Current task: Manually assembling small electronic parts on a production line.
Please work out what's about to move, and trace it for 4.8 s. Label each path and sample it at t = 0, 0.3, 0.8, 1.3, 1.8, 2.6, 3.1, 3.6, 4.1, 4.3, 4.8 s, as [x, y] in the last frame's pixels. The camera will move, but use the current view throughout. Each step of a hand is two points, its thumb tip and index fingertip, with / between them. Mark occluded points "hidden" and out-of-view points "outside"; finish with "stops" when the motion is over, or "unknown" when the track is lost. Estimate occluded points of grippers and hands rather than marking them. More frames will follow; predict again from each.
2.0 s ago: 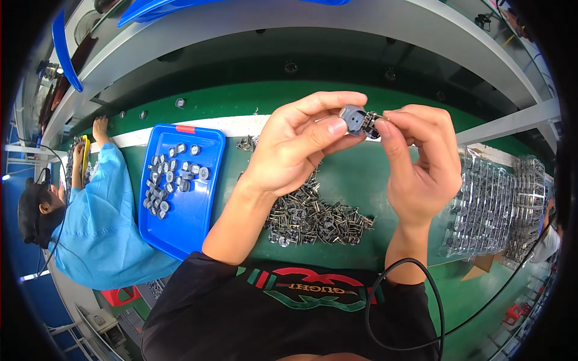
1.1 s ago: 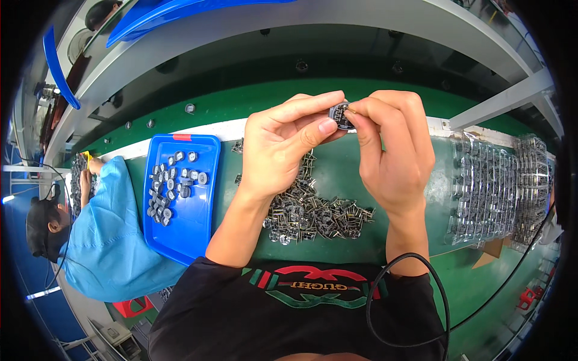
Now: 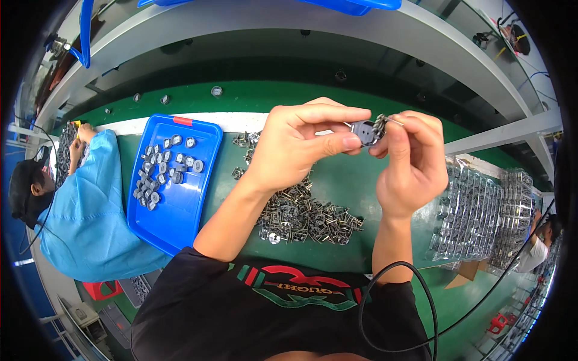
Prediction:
gray plastic housing: [363, 133] [360, 132] [320, 88] [268, 63] [403, 86] stops
gray plastic housing: [217, 91] [217, 91] [217, 91] [217, 91] [289, 81] [364, 124] [357, 153] [350, 124] [296, 71] [354, 75] [354, 75]
gray plastic housing: [165, 99] [165, 99] [165, 99] [165, 99] [165, 99] [165, 99] [165, 99] [165, 99] [165, 99] [165, 99] [278, 88]
metal pin insert: [379, 128] [365, 134] [310, 85] hidden hidden hidden hidden hidden hidden hidden hidden
metal pin insert: hidden hidden hidden [314, 142] [322, 144] [370, 134] [360, 153] [351, 123] hidden hidden hidden
left hand: [352, 142]/[360, 110] [347, 137]/[353, 110] [304, 82]/[304, 74] [254, 61]/[247, 60] [279, 79]/[280, 76] [342, 114]/[360, 108] [349, 116]/[373, 148] [346, 124]/[356, 111] [273, 66]/[270, 64] [268, 62]/[263, 61] [271, 94]/[268, 82]
right hand: [384, 125]/[394, 118] [371, 129]/[381, 125] [341, 124]/[337, 117] [311, 144]/[321, 140] [325, 143]/[329, 139] [373, 133]/[380, 122] [368, 152]/[375, 143] [357, 124]/[362, 116] [315, 158]/[312, 148] [318, 161]/[312, 152] [327, 155]/[325, 151]

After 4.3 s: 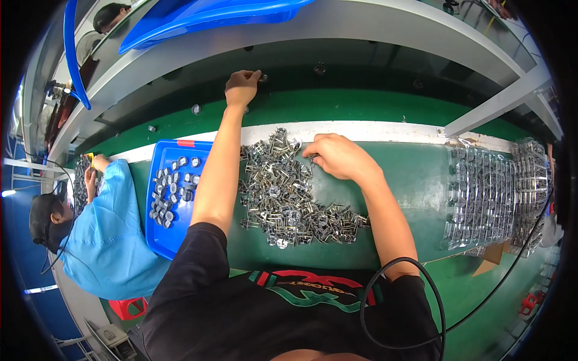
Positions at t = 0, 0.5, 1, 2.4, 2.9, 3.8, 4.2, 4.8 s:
gray plastic housing: [246, 109] [260, 101] [293, 104] [292, 94] [252, 80] stops
gray plastic housing: [196, 109] [196, 109] [196, 109] [196, 109] [196, 109] [284, 98] [286, 120] [309, 121]
metal pin insert: [310, 159] [315, 160] [328, 123] [297, 94] hidden hidden hidden hidden
metal pin insert: hidden hidden hidden hidden [315, 149] [332, 125] [344, 127] [333, 124]
left hand: [257, 75]/[252, 75] [262, 106]/[258, 95] [303, 119]/[289, 80] [292, 96]/[289, 84] [251, 77]/[240, 78] [302, 111]/[298, 90] [334, 145]/[319, 108] [329, 139]/[325, 107]
right hand: [316, 163]/[310, 156] [321, 157]/[318, 154] [334, 127]/[336, 115] [326, 126]/[319, 114] [327, 151]/[317, 148] [334, 124]/[335, 116] [348, 121]/[353, 111] [333, 120]/[339, 110]

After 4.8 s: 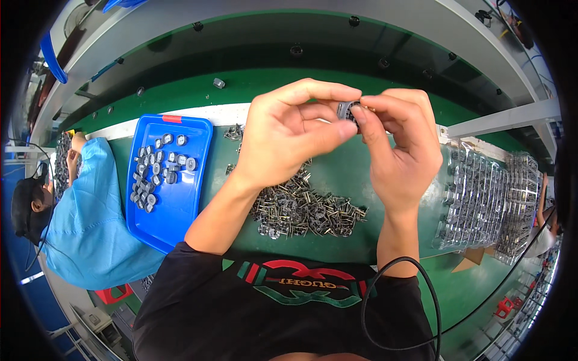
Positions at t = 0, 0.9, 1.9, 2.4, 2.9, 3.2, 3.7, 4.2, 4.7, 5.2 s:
gray plastic housing: [348, 112] [240, 62] [309, 61] stops
gray plastic housing: [219, 83] [219, 83] [316, 87] [349, 106] [349, 103] [325, 74] [280, 65] [293, 65] stops
gray plastic housing: [141, 91] [141, 91] [141, 91] [141, 91] [141, 91] [141, 91] [141, 91] [220, 74] [345, 87] [368, 116]
metal pin insert: hidden [298, 136] [347, 107] [356, 116] [340, 93] [295, 66] hidden hidden hidden hidden
metal pin insert: hidden hidden hidden hidden hidden hidden [306, 135] [332, 118] [358, 111] [370, 119]
left hand: [347, 130]/[345, 93] [242, 56]/[235, 55] [305, 77]/[324, 85] [329, 102]/[334, 106] [336, 95]/[340, 82] [290, 64]/[291, 56] [267, 58]/[261, 57] [226, 73]/[219, 64] [328, 102]/[322, 65] [359, 134]/[364, 89]
right hand: [354, 109]/[365, 99] [303, 140]/[306, 135] [351, 105]/[352, 92] [363, 117]/[374, 107] [353, 98]/[346, 80] [324, 112]/[321, 100] [312, 139]/[313, 135] [340, 122]/[337, 106] [361, 105]/[364, 92] [376, 112]/[390, 103]

